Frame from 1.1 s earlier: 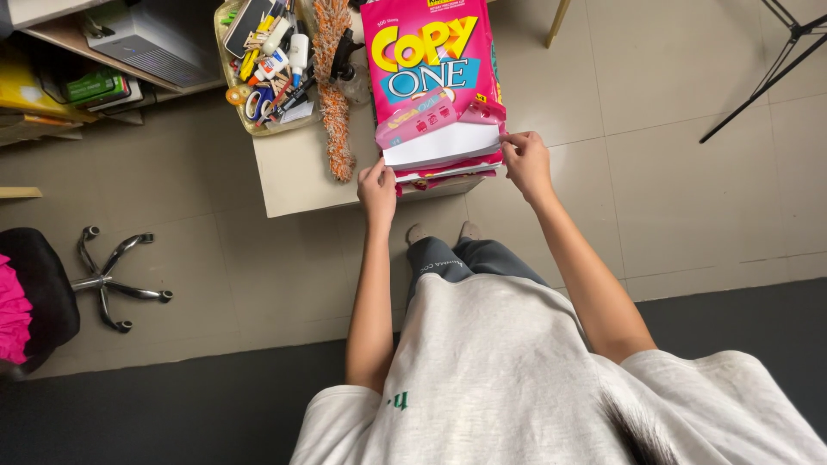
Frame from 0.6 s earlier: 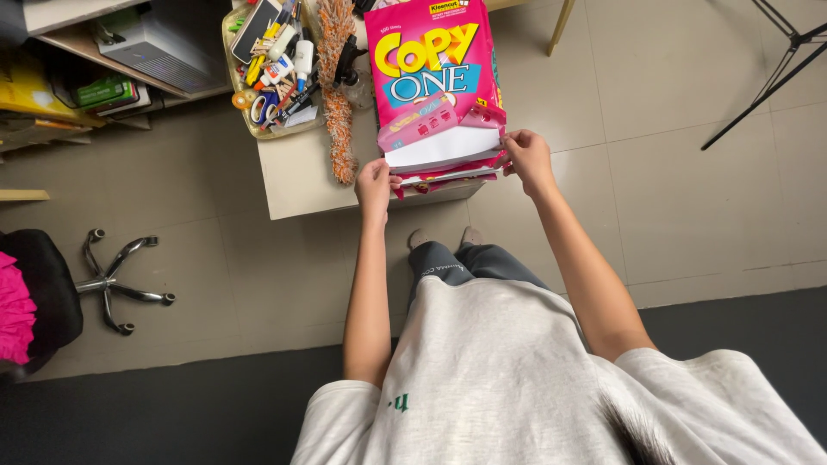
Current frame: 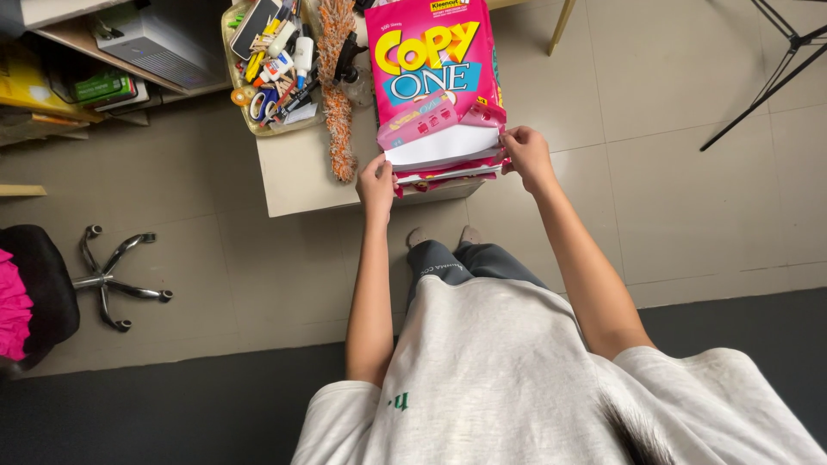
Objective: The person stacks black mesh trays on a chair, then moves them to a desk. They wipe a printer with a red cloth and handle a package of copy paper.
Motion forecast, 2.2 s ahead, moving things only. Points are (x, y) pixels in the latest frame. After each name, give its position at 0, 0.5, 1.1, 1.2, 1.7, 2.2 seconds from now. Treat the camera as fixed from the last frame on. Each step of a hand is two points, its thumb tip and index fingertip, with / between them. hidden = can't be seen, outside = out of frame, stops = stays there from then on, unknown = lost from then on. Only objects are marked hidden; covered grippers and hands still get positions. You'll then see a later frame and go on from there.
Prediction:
stack of white paper sheets: (445, 147) (443, 149) (439, 148) (437, 148) (441, 159) (444, 167)
left hand: (388, 163)/(387, 156) (394, 162)/(386, 160) (391, 161)/(386, 158) (390, 160)/(387, 158) (395, 185)/(391, 183) (395, 185)/(403, 180)
right hand: (503, 134)/(500, 139) (492, 139)/(502, 136) (474, 167)/(474, 143) (461, 170)/(457, 146) (459, 185)/(452, 173) (464, 193)/(454, 182)

